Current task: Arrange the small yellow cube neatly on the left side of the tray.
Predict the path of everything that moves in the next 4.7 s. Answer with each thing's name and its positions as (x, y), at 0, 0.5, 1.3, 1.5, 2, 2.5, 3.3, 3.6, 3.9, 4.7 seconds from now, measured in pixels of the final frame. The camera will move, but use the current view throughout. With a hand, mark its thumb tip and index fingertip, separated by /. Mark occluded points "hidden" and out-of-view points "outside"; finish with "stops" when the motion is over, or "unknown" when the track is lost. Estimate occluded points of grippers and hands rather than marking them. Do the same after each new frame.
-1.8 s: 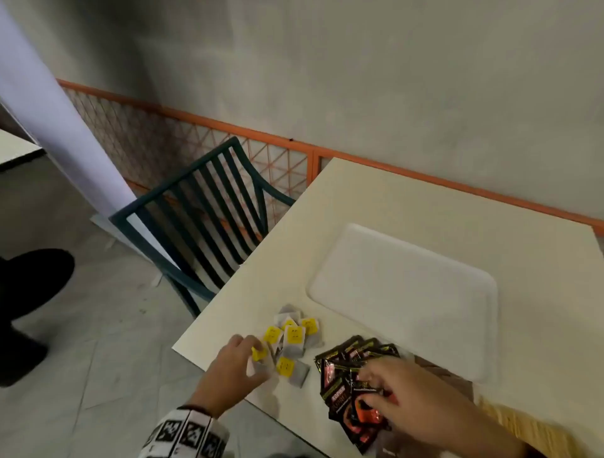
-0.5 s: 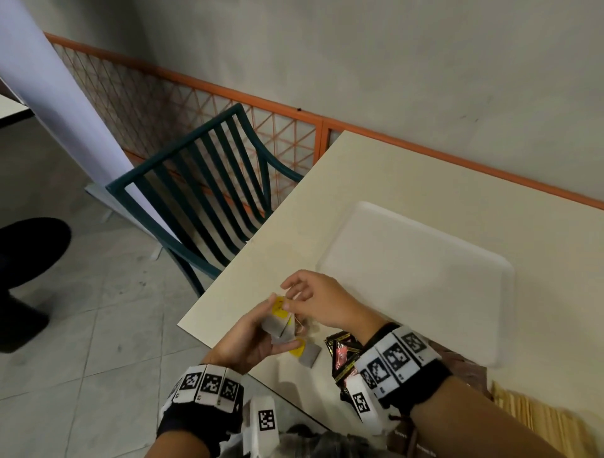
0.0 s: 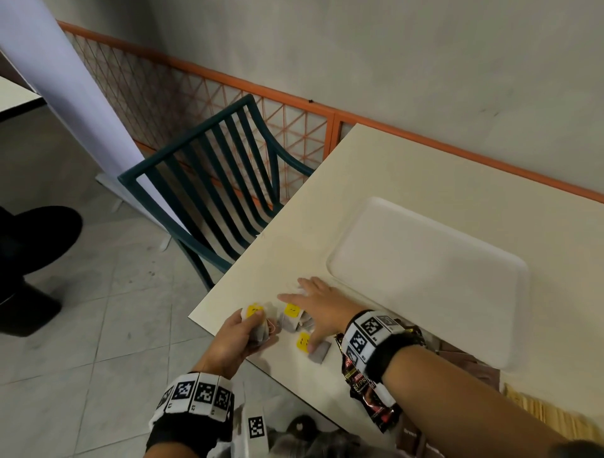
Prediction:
bunch of yellow-tagged tea bags: (257, 321) (263, 315) (295, 304) (309, 302) (351, 291) (345, 291) (314, 261) (314, 251) (316, 246) (322, 232)
yellow-tagged tea bag: hidden hidden (321, 297) (347, 297) (413, 289) (417, 302) (397, 277) (386, 246) (381, 242) (376, 203)
left hand: (264, 311)/(271, 313) (267, 306)/(276, 307) (304, 298)/(314, 290) (319, 297)/(328, 287) (359, 286)/(363, 277) (352, 286)/(354, 275) (320, 256)/(324, 247) (320, 248)/(325, 239) (321, 244)/(324, 234) (326, 229)/(330, 222)
right hand: (310, 351)/(281, 295) (305, 313)/(301, 302) (298, 311)/(307, 263) (325, 293)/(339, 271) (407, 289)/(405, 272) (424, 291)/(413, 271) (397, 279)/(406, 275) (404, 255)/(400, 243) (397, 273)/(382, 261) (384, 224)/(378, 207)

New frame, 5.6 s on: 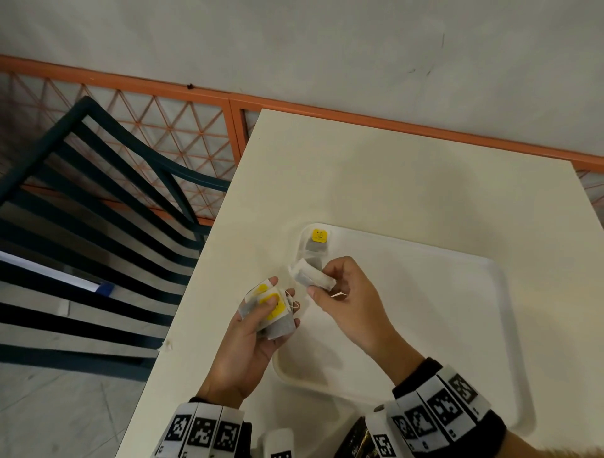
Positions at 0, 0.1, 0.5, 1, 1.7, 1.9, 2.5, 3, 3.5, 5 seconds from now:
bunch of yellow-tagged tea bags: (269, 310) (272, 308) (278, 310) (273, 317) (249, 323) (249, 324) (251, 323) (269, 322) (260, 319) (275, 317)
yellow-tagged tea bag: (312, 276) (311, 281) (314, 293) (299, 304) (339, 244) stops
yellow-tagged tea bag: hidden hidden hidden hidden (300, 301) (300, 301) (304, 302) (301, 295) (302, 281) (308, 269)
left hand: (279, 296)/(283, 278) (282, 293)/(285, 276) (284, 297)/(292, 280) (287, 305)/(291, 287) (257, 312)/(261, 295) (258, 311)/(261, 295) (259, 310)/(261, 294) (289, 313)/(291, 293) (273, 306)/(275, 291) (287, 319)/(285, 289)
right hand: (310, 288)/(321, 280) (308, 293)/(308, 281) (316, 303)/(313, 288) (304, 305)/(307, 291) (343, 251)/(345, 247) (344, 249)/(344, 245) (298, 306)/(302, 293) (297, 299)/(308, 285) (312, 290)/(317, 285) (307, 284)/(310, 281)

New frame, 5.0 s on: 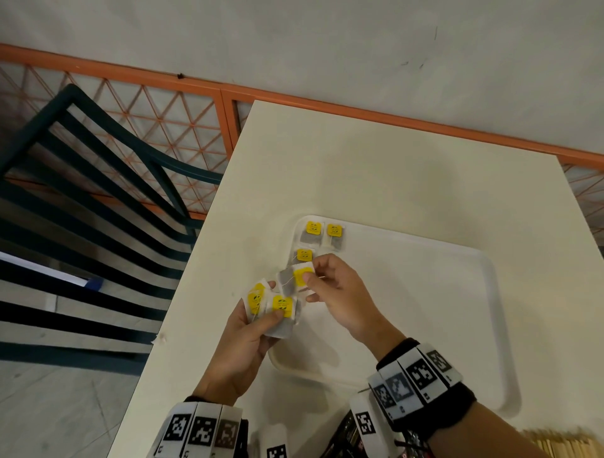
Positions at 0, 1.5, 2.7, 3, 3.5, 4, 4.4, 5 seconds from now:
bunch of yellow-tagged tea bags: (271, 308) (268, 304) (255, 311) (249, 313) (259, 312) (251, 316) (233, 316) (253, 315)
yellow-tagged tea bag: (298, 278) (325, 262) stops
yellow-tagged tea bag: hidden hidden hidden hidden hidden (297, 303) (314, 294) (284, 318)
left hand: (282, 309)/(280, 280) (274, 303)/(273, 279) (258, 308)/(259, 288) (253, 309)/(255, 294) (266, 307)/(267, 295) (263, 301)/(267, 301) (240, 298)/(245, 297) (272, 308)/(276, 298)
right hand: (302, 275)/(305, 272) (329, 266)/(332, 263) (307, 298)/(312, 292) (308, 296)/(313, 290) (300, 280)/(308, 282) (296, 303)/(302, 302) (311, 298)/(320, 301) (296, 316)/(293, 308)

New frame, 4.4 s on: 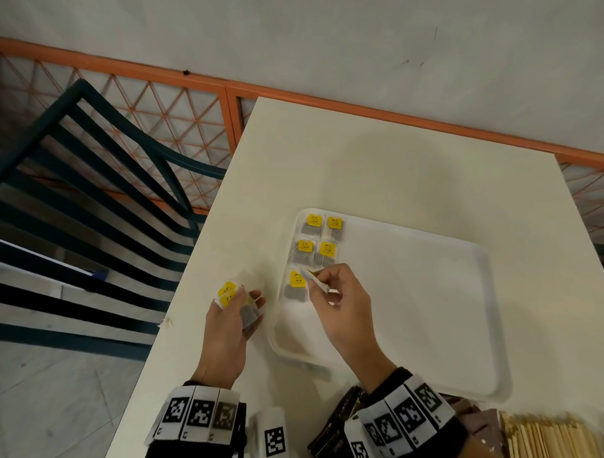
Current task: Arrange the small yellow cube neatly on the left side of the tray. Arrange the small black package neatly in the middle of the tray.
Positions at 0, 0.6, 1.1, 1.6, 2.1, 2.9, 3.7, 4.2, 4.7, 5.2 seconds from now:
bunch of yellow-tagged tea bags: (236, 301) (256, 300) (256, 303) (267, 302) (263, 301) (262, 306) hidden hidden hidden hidden
yellow-tagged tea bag: (314, 280) (285, 303) (321, 286) stops
yellow-tagged tea bag: hidden hidden hidden hidden hidden hidden (283, 316) (299, 332) (300, 333) (302, 338)
left hand: (243, 284)/(248, 283) (274, 294)/(278, 284) (263, 297)/(269, 289) (277, 301)/(282, 289) (273, 294)/(287, 291) (264, 303)/(267, 299) (280, 316)/(277, 311) (293, 328)/(294, 325) (280, 312)/(293, 308) (279, 379)/(288, 358)
right hand: (311, 284)/(319, 286) (296, 301)/(294, 294) (331, 284)/(326, 284) (326, 281)/(327, 281) (296, 307)/(297, 305) (302, 299)/(311, 301) (328, 309)/(329, 308) (321, 307)/(333, 299) (328, 310)/(314, 293) (321, 395)/(314, 364)

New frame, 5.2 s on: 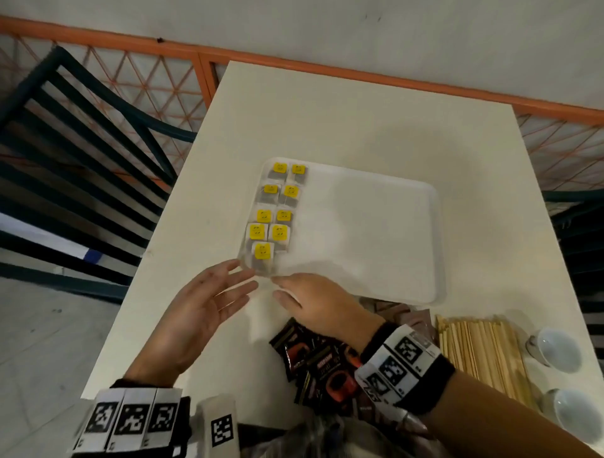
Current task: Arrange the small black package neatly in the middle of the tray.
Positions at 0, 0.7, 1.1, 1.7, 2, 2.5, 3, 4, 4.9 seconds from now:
bunch of black coffee sachets: (316, 366) (310, 325) (300, 315) (281, 306) (280, 294) (275, 275) (265, 252) (262, 242) (231, 253)
black coffee sachet: hidden hidden hidden hidden hidden hidden (271, 246) (314, 202) (320, 169)
black coffee sachet: hidden hidden hidden hidden hidden hidden hidden (276, 231) (245, 210)
left hand: (231, 268)/(244, 261) (322, 385)/(292, 308) (299, 362)/(289, 329) (263, 350)/(259, 326) (288, 334)/(276, 298) (324, 308)/(312, 274) (281, 254)/(287, 237) (269, 229)/(271, 215) (234, 219)/(233, 202)
right hand: (273, 292)/(271, 275) (342, 370)/(332, 301) (337, 344)/(334, 306) (337, 330)/(329, 303) (311, 330)/(298, 295) (299, 303)/(293, 281) (293, 268)/(312, 218) (323, 215)/(322, 209) (328, 181)/(331, 179)

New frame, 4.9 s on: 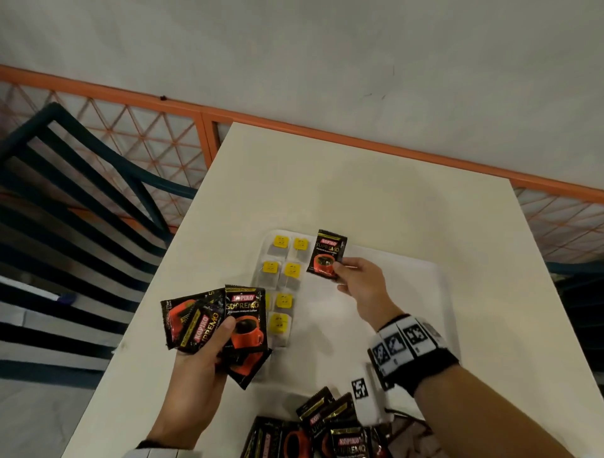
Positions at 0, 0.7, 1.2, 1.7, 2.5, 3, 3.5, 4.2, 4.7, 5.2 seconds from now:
bunch of black coffee sachets: (219, 329) (249, 316) (263, 299) (270, 306) (270, 312) (267, 312) (263, 315) (259, 316) (271, 318) (273, 315)
black coffee sachet: (327, 254) (324, 247) (331, 237) stops
black coffee sachet: (244, 319) (276, 306) (292, 291) (329, 266) (350, 256) stops
black coffee sachet: hidden hidden (255, 290) (276, 302) (277, 307) (286, 296) (298, 309) (320, 262) stops
black coffee sachet: hidden hidden hidden hidden hidden hidden hidden (248, 285) (259, 289) (292, 276)
left hand: (230, 322)/(229, 300) (261, 312)/(258, 291) (280, 291)/(278, 276) (284, 310)/(281, 287) (282, 313)/(279, 293) (282, 306)/(279, 287) (281, 317)/(278, 298) (277, 317)/(280, 306) (294, 318)/(290, 296) (284, 309)/(291, 295)
right hand: (334, 264)/(338, 263) (331, 257)/(338, 258) (294, 291)/(295, 289) (336, 278)/(332, 273) (361, 255)/(366, 257) (298, 300)/(299, 295) (305, 300)/(302, 297) (329, 265)/(346, 254) (287, 293)/(287, 291) (314, 280)/(317, 283)

